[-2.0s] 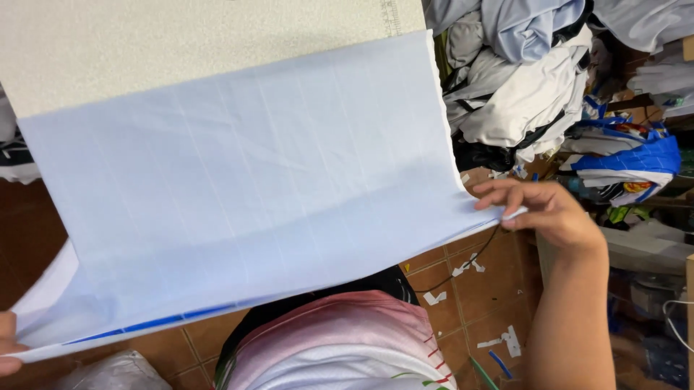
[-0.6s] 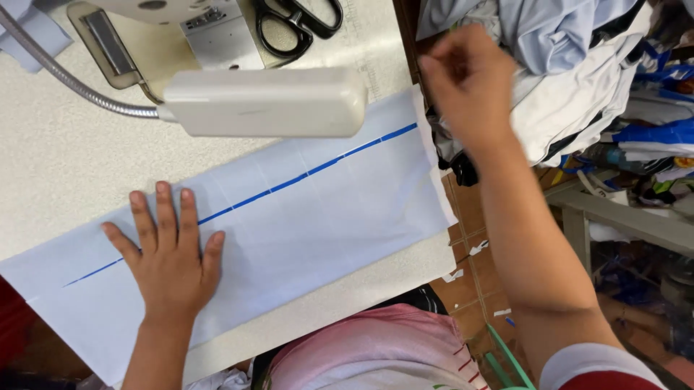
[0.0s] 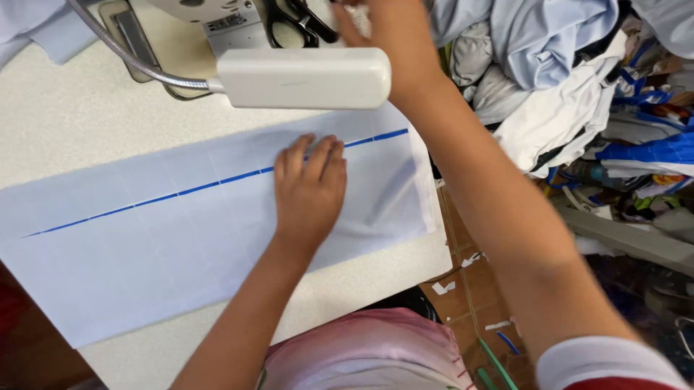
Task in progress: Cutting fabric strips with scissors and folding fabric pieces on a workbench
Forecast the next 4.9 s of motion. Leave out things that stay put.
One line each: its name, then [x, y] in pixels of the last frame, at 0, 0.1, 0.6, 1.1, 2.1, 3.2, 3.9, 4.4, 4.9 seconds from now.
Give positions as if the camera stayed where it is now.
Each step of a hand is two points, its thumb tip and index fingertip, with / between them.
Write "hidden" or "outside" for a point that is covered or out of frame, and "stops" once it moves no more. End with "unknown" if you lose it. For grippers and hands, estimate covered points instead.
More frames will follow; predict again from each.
light blue fabric with blue stripe: [228, 222] [228, 216] [234, 220] [231, 216] [212, 224] [231, 220] [247, 258] [256, 252] [265, 246]
black tailor scissors: [295, 16] [295, 16] [295, 16] [295, 16] [455, 183] [397, 240] [457, 335] [449, 335] [447, 302]
left hand: [342, 155]/[342, 145] [346, 152]/[342, 143] [353, 143]/[355, 143] [359, 135]/[355, 135] [272, 183]/[257, 173] [299, 193]/[304, 176] [330, 259]/[296, 212] [379, 258]/[370, 210] [417, 255]/[401, 202]

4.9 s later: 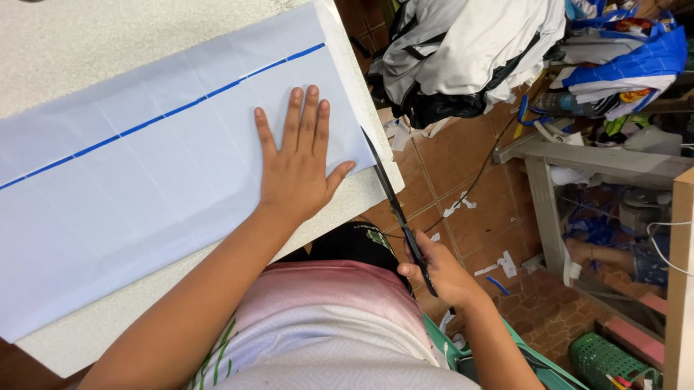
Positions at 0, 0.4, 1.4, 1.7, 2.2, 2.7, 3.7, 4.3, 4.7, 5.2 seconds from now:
light blue fabric with blue stripe: [173, 163] [170, 164] [158, 172] [154, 171] [155, 173] [151, 176] [142, 171] [144, 166] stops
black tailor scissors: [398, 211] [395, 205] [378, 173] [368, 153] [358, 144] [341, 100] [361, 204] [362, 204] [369, 202] [402, 257]
left hand: [356, 161]/[327, 100] [357, 161]/[326, 99] [351, 157]/[321, 95] [350, 157]/[323, 95] [349, 156]/[322, 94] [348, 157]/[322, 96] [215, 92]/[212, 92] [213, 89]/[221, 89] [213, 93]/[219, 81] [269, 130]/[226, 78]
right hand: [396, 263]/[412, 260] [395, 257]/[414, 268] [373, 225]/[395, 247] [365, 204]/[384, 219] [362, 192]/[379, 222] [343, 152]/[368, 187] [362, 253]/[388, 261] [362, 253]/[389, 260] [366, 252]/[392, 265] [412, 304]/[424, 323]

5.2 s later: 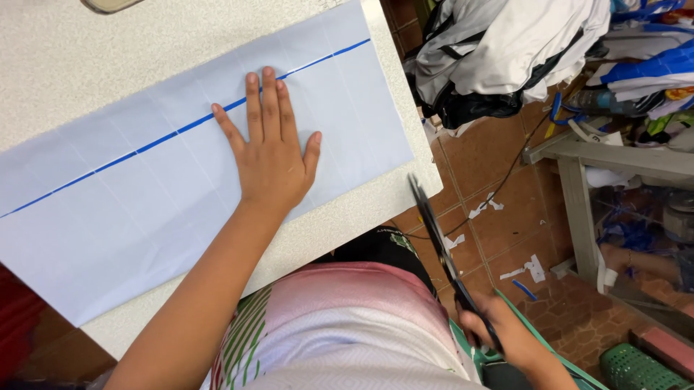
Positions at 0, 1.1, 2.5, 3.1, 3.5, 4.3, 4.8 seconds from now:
light blue fabric with blue stripe: [206, 163] [200, 175] [181, 176] [176, 178] [182, 176] [168, 176] [163, 190]
black tailor scissors: [446, 258] [411, 223] [388, 175] [372, 154] [369, 137] [349, 112] [368, 210]
left hand: [319, 130]/[281, 79] [323, 129]/[280, 77] [341, 148]/[274, 73] [339, 147]/[273, 74] [341, 145]/[274, 73] [342, 148]/[274, 74] [304, 145]/[264, 79]
right hand: [455, 305]/[465, 324] [415, 276]/[432, 294] [389, 228]/[402, 249] [371, 204]/[397, 237] [360, 190]/[386, 213] [345, 165]/[369, 201] [362, 253]/[382, 278]

